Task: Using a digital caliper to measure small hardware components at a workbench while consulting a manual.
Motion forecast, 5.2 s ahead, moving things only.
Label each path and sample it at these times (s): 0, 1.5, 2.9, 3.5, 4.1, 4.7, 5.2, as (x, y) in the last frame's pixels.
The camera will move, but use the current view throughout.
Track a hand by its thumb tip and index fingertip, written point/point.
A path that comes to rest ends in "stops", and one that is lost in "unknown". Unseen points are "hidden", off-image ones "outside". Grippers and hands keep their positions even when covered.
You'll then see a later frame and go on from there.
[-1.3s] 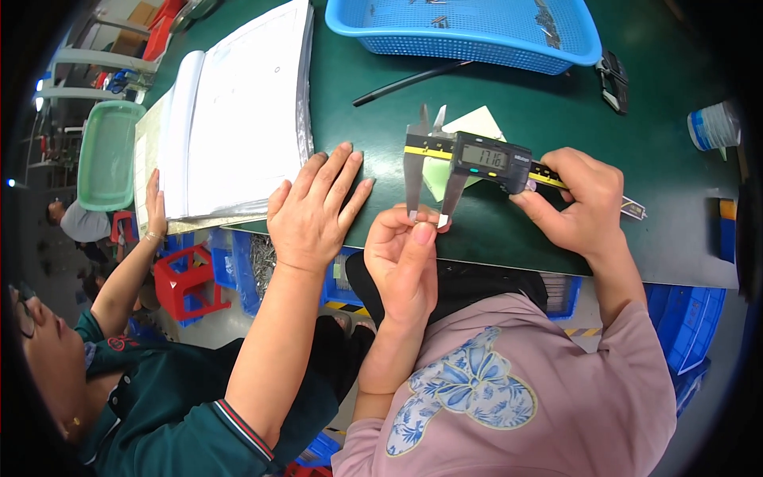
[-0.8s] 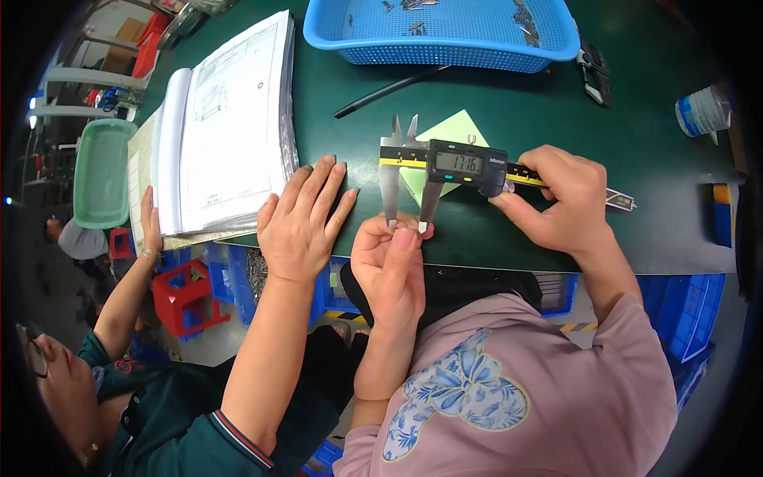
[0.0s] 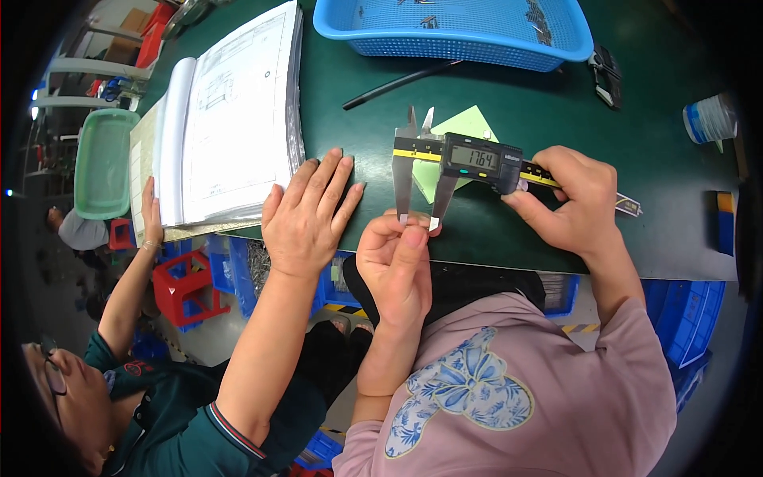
digital caliper: (477, 160) (491, 143) (508, 153) (513, 229) (475, 250) (492, 261) (488, 249)
small thin metal part: (417, 221) hidden hidden hidden (406, 213) (405, 224) (410, 238)
left hand: (413, 234)/(405, 222) (431, 222)/(436, 208) (408, 217)/(418, 205) (392, 232)/(402, 211) (385, 224)/(398, 199) (377, 235)/(397, 214) (383, 253)/(395, 227)
right hand: (510, 195)/(536, 170) (522, 174)/(524, 136) (529, 188)/(559, 171) (513, 239)/(566, 186) (493, 255)/(556, 214) (503, 269)/(571, 216) (500, 257)/(566, 207)

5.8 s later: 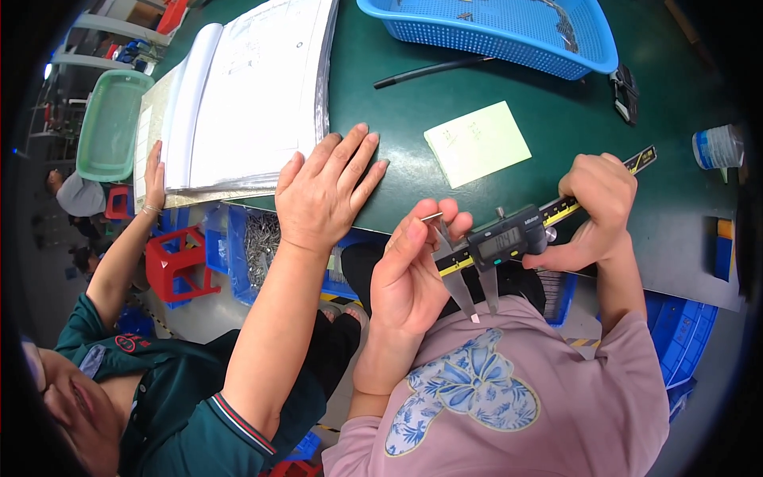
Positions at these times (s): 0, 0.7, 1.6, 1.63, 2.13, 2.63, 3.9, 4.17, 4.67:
digital caliper: (507, 240) (509, 241) (506, 244) (506, 243) (504, 247) (502, 248) (528, 173) (507, 195) (516, 214)

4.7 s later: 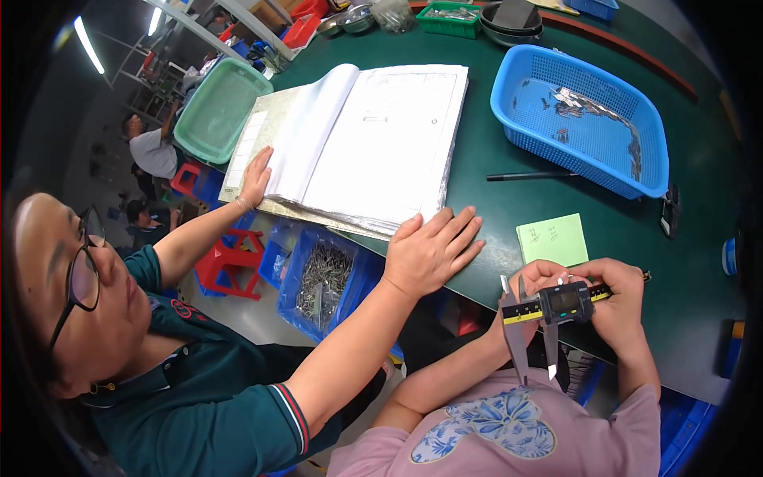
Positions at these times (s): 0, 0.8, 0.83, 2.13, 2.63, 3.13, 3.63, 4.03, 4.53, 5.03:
digital caliper: (566, 302) (564, 285) (564, 289) (571, 309) (563, 316) (561, 328) stops
small thin metal part: hidden hidden hidden (506, 264) (516, 278) (518, 289) (520, 298) stops
left hand: (558, 272)/(566, 273) (512, 271)/(515, 273) (516, 274)/(519, 275) (487, 269)/(501, 255) (492, 282)/(511, 266) (491, 292)/(514, 279) (492, 297)/(516, 287) stops
right hand: (574, 280)/(577, 273) (576, 309)/(585, 282) (575, 309)/(583, 284) (585, 325)/(596, 285) (584, 326)/(609, 296) stops

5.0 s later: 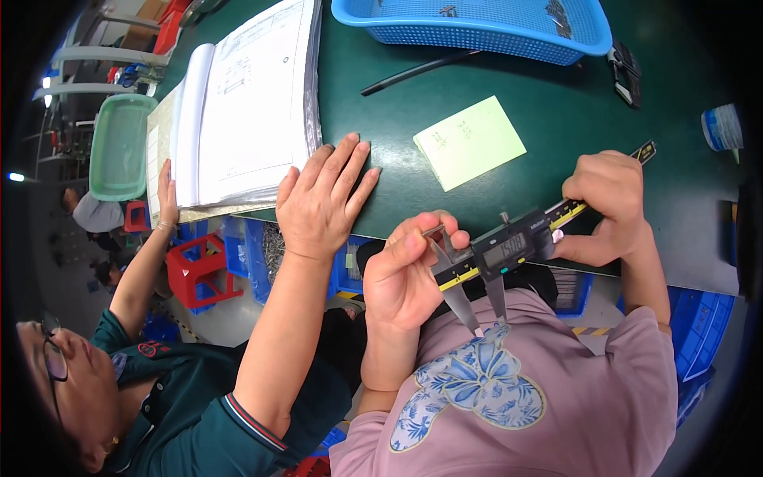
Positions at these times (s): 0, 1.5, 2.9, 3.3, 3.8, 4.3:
digital caliper: (510, 247) (494, 239) (492, 234) (500, 230) (513, 222) (514, 223)
small thin metal part: (433, 230) (421, 221) (419, 215) (428, 212) (441, 207) (444, 206)
left hand: (400, 240)/(419, 218) (392, 232)/(405, 208) (390, 222)/(405, 202) (400, 224)/(417, 198) (417, 218)/(433, 198) (421, 217)/(435, 197)
right hand: (547, 245)/(572, 197) (542, 242)/(555, 200) (540, 237)/(555, 197) (541, 235)/(560, 198) stops

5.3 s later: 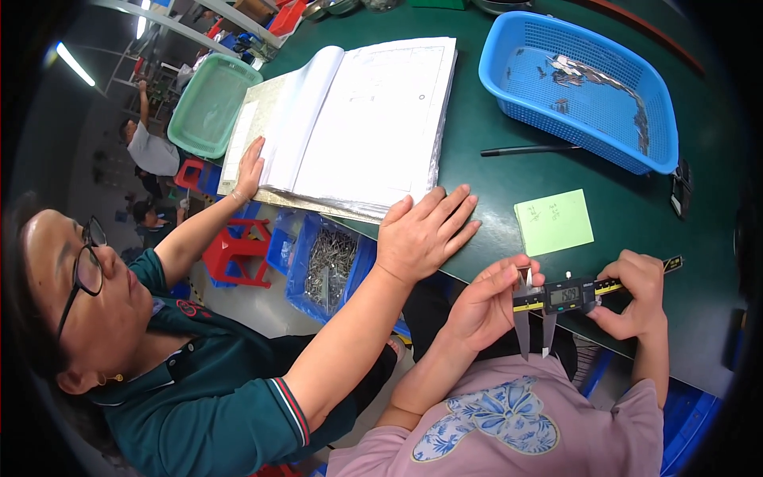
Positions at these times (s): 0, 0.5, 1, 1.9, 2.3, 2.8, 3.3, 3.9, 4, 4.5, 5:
digital caliper: (569, 295) (568, 295) (567, 295) (564, 296) (564, 308) (586, 287) (558, 278) (543, 308) stops
small thin metal part: (523, 266) (523, 265) (521, 266) (519, 267) (515, 265) hidden hidden (502, 273) stops
left hand: (501, 271)/(519, 258) (502, 270)/(518, 257) (500, 271)/(518, 258) (498, 270)/(515, 257) (496, 261)/(513, 257) (488, 263)/(495, 257) (472, 265)/(475, 252) (488, 279)/(491, 263) (489, 279)/(491, 264) stops
right hand: (588, 311)/(609, 283) (588, 310)/(610, 283) (587, 311)/(609, 283) (584, 312)/(613, 284) (582, 315)/(618, 288) (592, 305)/(623, 278) (583, 298)/(621, 278) (569, 319)/(601, 291) stops

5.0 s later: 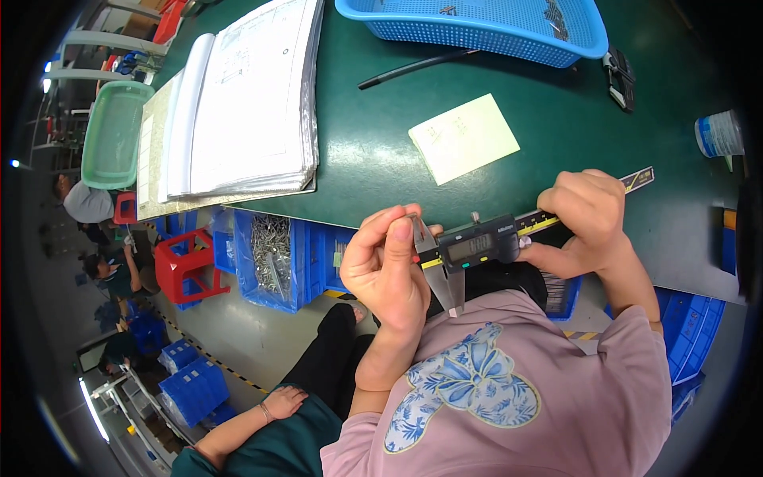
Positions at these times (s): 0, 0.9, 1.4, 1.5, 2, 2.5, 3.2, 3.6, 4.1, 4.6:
digital caliper: (477, 244) (472, 245) (490, 239) (492, 237) (500, 231) (491, 235) (481, 248) (480, 248) (480, 248) hidden
small thin metal part: (411, 217) (407, 217) (423, 210) (430, 210) (428, 219) (413, 208) (417, 222) stops
left hand: (400, 224)/(398, 211) (397, 225)/(395, 213) (413, 214)/(412, 195) (420, 214)/(423, 193) (422, 227)/(407, 211) (397, 217)/(396, 211) (405, 228)/(393, 218) stops

